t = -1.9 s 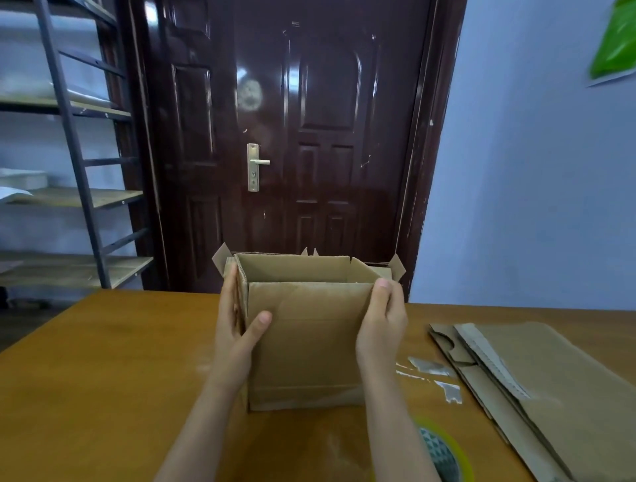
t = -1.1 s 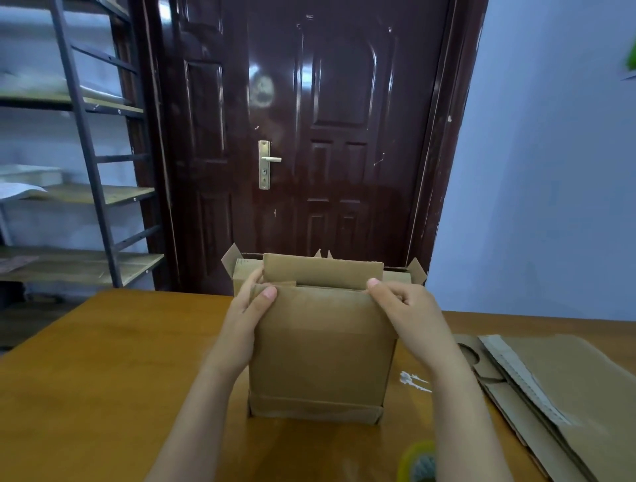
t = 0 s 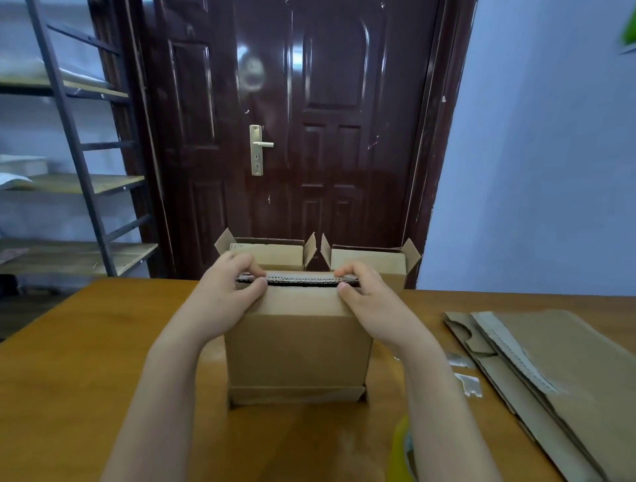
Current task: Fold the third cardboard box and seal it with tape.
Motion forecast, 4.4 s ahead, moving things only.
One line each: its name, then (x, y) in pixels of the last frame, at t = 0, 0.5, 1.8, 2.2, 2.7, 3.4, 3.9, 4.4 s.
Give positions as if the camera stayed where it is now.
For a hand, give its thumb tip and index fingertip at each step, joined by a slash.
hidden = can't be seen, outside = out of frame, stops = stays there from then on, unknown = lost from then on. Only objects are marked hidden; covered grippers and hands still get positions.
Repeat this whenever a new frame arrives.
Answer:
small brown cardboard box: (298, 338) (338, 337) (301, 368) (306, 371) (308, 371) (310, 370) (313, 373) (311, 379)
yellow tape roll: (401, 452) (401, 452) (401, 452) (401, 452) (401, 452) (440, 451) (451, 353) (349, 302)
left hand: (268, 273)/(268, 279) (304, 274)/(304, 283) (298, 365)/(273, 314) (309, 364)/(302, 306) (309, 361)/(305, 314) (309, 359)/(304, 320) (320, 335)/(308, 319) (288, 285)/(303, 294)
right hand: (340, 276)/(329, 272) (377, 275)/(368, 274) (340, 300)/(331, 296) (348, 313)/(343, 314) (349, 438)/(362, 423) (402, 397)/(392, 415) (451, 280)/(444, 300) (303, 248)/(307, 257)

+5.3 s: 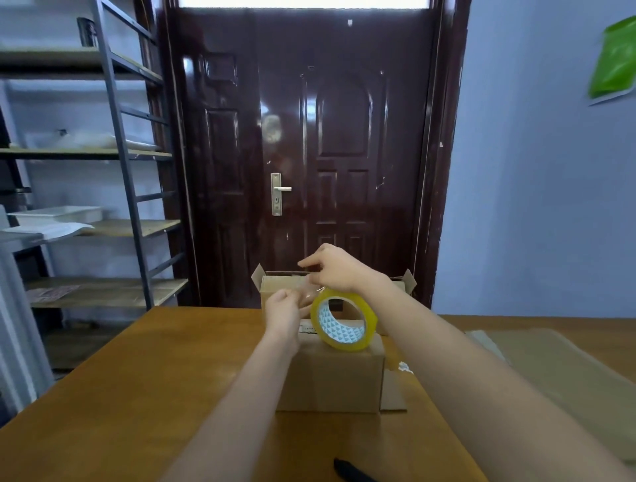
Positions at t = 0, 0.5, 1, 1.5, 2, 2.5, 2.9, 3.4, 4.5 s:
yellow tape roll: (344, 319) (329, 310) (385, 304) (392, 287) (420, 302) (419, 321) (416, 331) (412, 350) (406, 364)
left hand: (301, 288)/(310, 294) (280, 295)/(284, 298) (277, 296)/(286, 300) (279, 289)/(289, 293) (270, 298)/(278, 298) (272, 308)/(273, 307) (275, 312)/(280, 312) (275, 315)/(282, 316) (279, 334)/(282, 338)
right hand: (307, 277)/(298, 264) (332, 311)/(334, 289) (377, 300)/(363, 278) (409, 270)/(412, 246) (446, 297)/(421, 282) (421, 296)/(397, 283) (417, 315)/(400, 298) (417, 333)/(396, 313) (409, 344)/(392, 321)

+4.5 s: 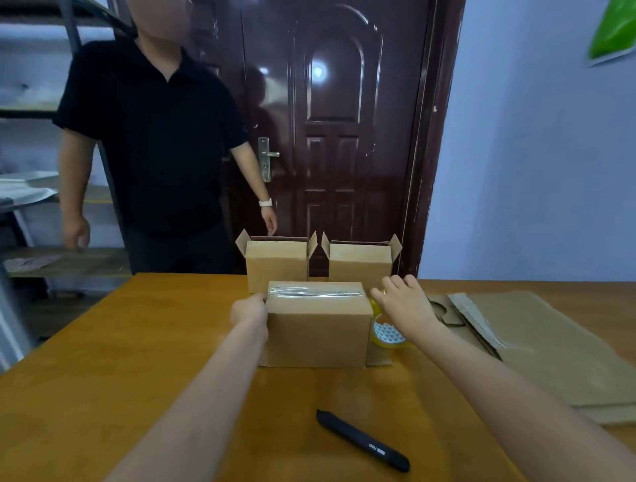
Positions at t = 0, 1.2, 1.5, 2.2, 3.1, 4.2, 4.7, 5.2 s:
black utility knife: (363, 440) (363, 440) (363, 440) (363, 440) (363, 440) (402, 321) (392, 319) (388, 375)
left hand: (264, 297)/(267, 301) (304, 287)/(305, 271) (314, 292)/(315, 278) (354, 301)/(364, 289) (354, 303)/(356, 299) (358, 294)/(365, 283) stops
right hand: (392, 306)/(377, 284) (385, 313)/(372, 288) (386, 314)/(372, 287) (386, 312)/(376, 285) (370, 336)/(382, 353) (404, 320)/(394, 320) (399, 319)/(394, 330) (390, 389)/(386, 390)

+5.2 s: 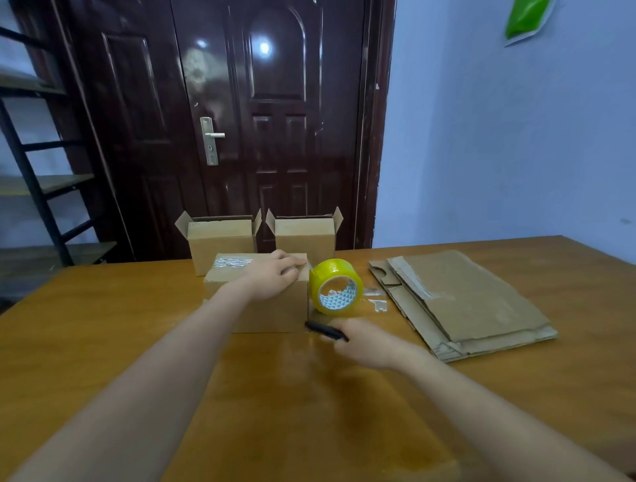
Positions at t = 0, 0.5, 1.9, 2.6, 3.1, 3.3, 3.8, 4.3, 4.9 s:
yellow tape roll: (336, 286) (336, 286) (336, 289) (336, 290) (332, 292) (333, 293) (335, 290) (343, 301) (343, 330)
black utility knife: (330, 332) (302, 375) stops
left hand: (297, 265)/(305, 257) (296, 266)/(305, 258) (297, 265)/(306, 257) (314, 276)/(310, 257) (319, 275)/(310, 271) (329, 287)/(311, 275) (327, 290)/(312, 275) (321, 280)/(319, 277) (322, 284)/(320, 275)
right hand: (331, 343)/(327, 345) (311, 303)/(308, 294) (331, 266)/(334, 271) (327, 268)/(330, 273) (325, 272)/(326, 276) (327, 271)/(325, 275) (345, 252)/(340, 257) (355, 287)/(353, 293) (349, 356)/(352, 364)

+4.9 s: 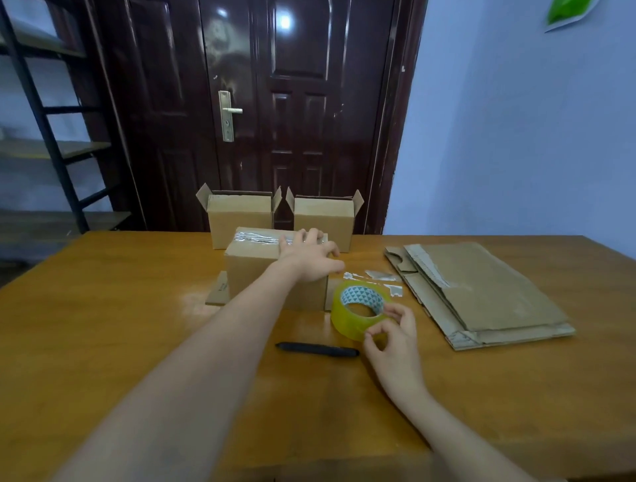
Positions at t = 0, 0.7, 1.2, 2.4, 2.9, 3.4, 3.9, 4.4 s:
small brown cardboard box: (274, 271) (275, 269) (282, 271) (291, 230) (304, 198) (264, 266) (217, 259) (198, 258)
left hand: (341, 264)/(339, 255) (340, 258)/(341, 244) (276, 214)/(270, 217) (256, 212)/(243, 215) (242, 220)/(249, 206) (234, 271)/(213, 266) (186, 265)/(163, 258) (163, 263)/(140, 257)
right hand: (364, 335)/(368, 342) (382, 324)/(384, 337) (337, 243)/(336, 253) (331, 195)/(341, 208) (336, 228)/(353, 196) (288, 271)/(299, 262) (243, 263)/(252, 250) (225, 264)/(236, 245)

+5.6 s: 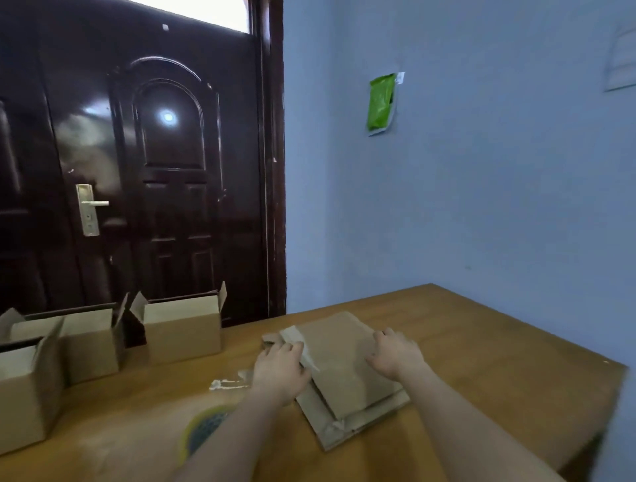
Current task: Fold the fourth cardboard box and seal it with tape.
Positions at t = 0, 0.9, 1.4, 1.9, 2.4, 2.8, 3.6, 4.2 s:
brown cardboard box with torn flap: (340, 360) (337, 350) (320, 317) (253, 296) (176, 330) (175, 342) (165, 352) (174, 362)
left hand: (306, 362)/(302, 340) (312, 331)/(293, 316) (282, 299)/(257, 280) (210, 267)/(193, 233) (149, 274)/(142, 234) (120, 254)/(120, 247) (54, 366)/(59, 344) (68, 337)/(58, 311)
right hand: (369, 353)/(376, 339) (375, 335)/(376, 340) (356, 293)/(357, 299) (294, 280)/(306, 277) (140, 357)/(184, 271) (147, 360)/(189, 283) (159, 365)/(175, 326) (177, 304)/(182, 287)

